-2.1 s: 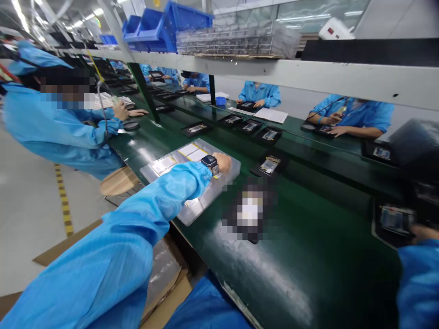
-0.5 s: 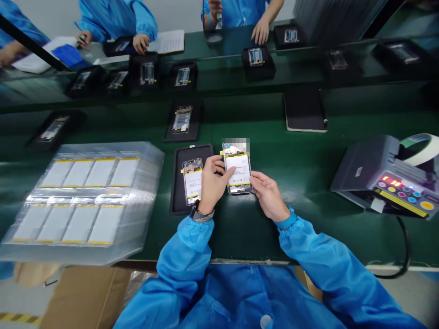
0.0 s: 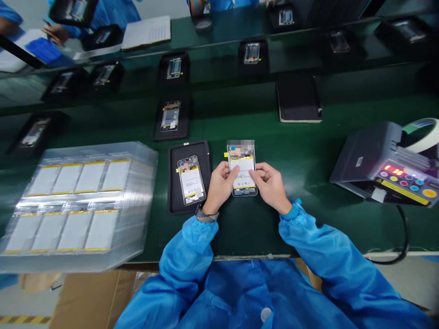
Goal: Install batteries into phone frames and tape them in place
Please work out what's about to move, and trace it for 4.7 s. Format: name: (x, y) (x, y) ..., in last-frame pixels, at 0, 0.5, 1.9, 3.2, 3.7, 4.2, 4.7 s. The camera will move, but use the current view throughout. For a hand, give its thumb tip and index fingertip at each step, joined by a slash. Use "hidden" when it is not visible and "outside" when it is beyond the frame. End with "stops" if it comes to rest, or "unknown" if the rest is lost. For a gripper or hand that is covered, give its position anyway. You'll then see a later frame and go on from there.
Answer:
white battery with yellow edges: (242, 174) (244, 183) (243, 186) (254, 186) (253, 180) stops
open phone frame: (242, 170) (244, 177) (243, 179) (254, 182) (252, 178) stops
left hand: (242, 167)/(237, 169) (244, 168)/(243, 171) (245, 170)/(244, 168) (259, 177)/(253, 173) (256, 178)/(250, 170) stops
right hand: (248, 172)/(250, 172) (250, 170)/(251, 171) (249, 171)/(250, 176) (260, 169)/(265, 177) (397, 202)/(392, 208) (379, 194)/(380, 201) (371, 205)/(373, 205)

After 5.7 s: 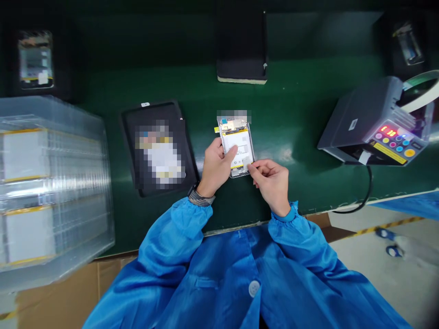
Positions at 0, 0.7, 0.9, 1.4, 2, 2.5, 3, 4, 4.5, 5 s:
white battery with yellow edges: (237, 149) (237, 149) (238, 149) (232, 148) (222, 143) (218, 145) (216, 145) (192, 49) (171, 49) (146, 48)
open phone frame: (236, 145) (236, 146) (236, 145) (231, 142) (220, 139) (217, 141) (216, 141) (192, 44) (170, 43) (145, 42)
left hand: (242, 145)/(235, 138) (242, 145)/(234, 138) (242, 145)/(235, 138) (238, 144)/(230, 133) (231, 139)/(222, 130) (239, 145)/(227, 133) (242, 142)/(229, 132) (219, 16)/(208, 25) unknown
right hand: (248, 164)/(251, 168) (245, 165)/(251, 169) (245, 165)/(256, 160) (241, 156)/(242, 161) (232, 156)/(235, 156) (234, 153)/(241, 159) (241, 147)/(249, 160) (251, 134)/(249, 143) unknown

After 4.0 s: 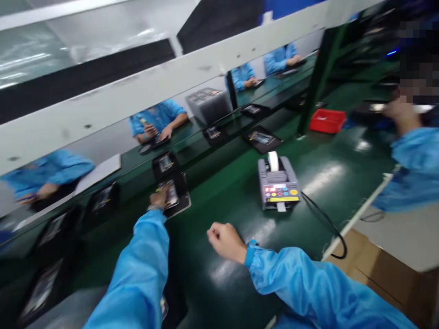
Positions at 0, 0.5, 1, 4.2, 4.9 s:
white battery with yellow edges: (170, 196) (141, 216) (98, 247) stops
open phone frame: (169, 194) (141, 214) (98, 244) stops

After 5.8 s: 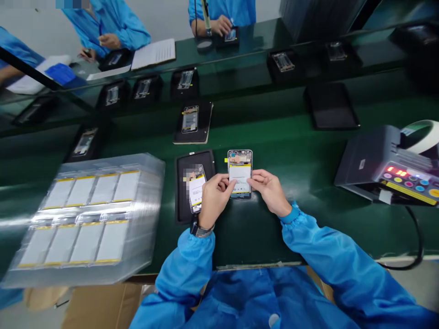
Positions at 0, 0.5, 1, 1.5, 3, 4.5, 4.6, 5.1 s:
white battery with yellow edges: (239, 179) (240, 179) (241, 182) (242, 189) (244, 196) (246, 191) stops
open phone frame: (240, 174) (240, 176) (241, 181) (241, 185) (245, 191) (248, 186) (249, 186) (244, 187)
left hand: (236, 181)/(232, 179) (234, 179)/(228, 175) (237, 181)/(233, 178) (241, 180)/(237, 185) (247, 181)/(242, 189) (249, 188)/(246, 183) (249, 189)/(247, 182) (247, 186)/(241, 178)
right hand: (247, 181)/(249, 175) (248, 182)/(250, 177) (246, 185)/(251, 180) (248, 179)/(248, 179) (250, 181)/(261, 194) (253, 177)/(258, 188) (253, 177)/(257, 187) (359, 202)/(353, 209)

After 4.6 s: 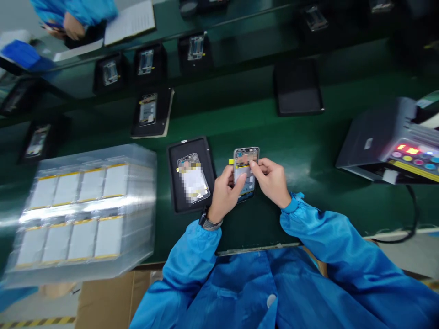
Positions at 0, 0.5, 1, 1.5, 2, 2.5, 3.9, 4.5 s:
small piece of tape: (390, 176) (390, 176) (390, 176) (385, 175) (381, 180) (257, 189) (250, 187) hidden
right hand: (248, 163)/(253, 174) (360, 184)/(352, 190) (396, 175)/(395, 186) (385, 177)/(390, 182) (377, 184)/(383, 184) (260, 190)/(262, 194) (252, 189)/(260, 188) (246, 187)/(258, 190)

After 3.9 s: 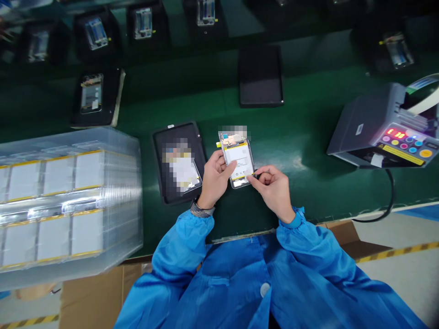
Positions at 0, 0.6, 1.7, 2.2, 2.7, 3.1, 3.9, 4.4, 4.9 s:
white battery with yellow edges: (239, 162) (240, 163) (338, 115) (302, 60) (264, 71) stops
open phone frame: (237, 159) (239, 159) (341, 111) (302, 53) (264, 67) stops
white battery with yellow edges: hidden hidden hidden hidden hidden hidden hidden (234, 139) (238, 152)
left hand: (239, 162)/(232, 153) (239, 163)/(232, 151) (261, 132)/(249, 121) (248, 75)/(241, 69) (186, 74)/(185, 77) (14, 165)/(5, 163) unknown
right hand: (249, 176)/(256, 175) (243, 174)/(255, 178) (257, 143)/(263, 150) (256, 142)/(257, 146) (261, 148)/(257, 148) (259, 150)/(257, 150) (261, 146)/(259, 147) (278, 73)/(279, 72) (354, 57)/(355, 57)

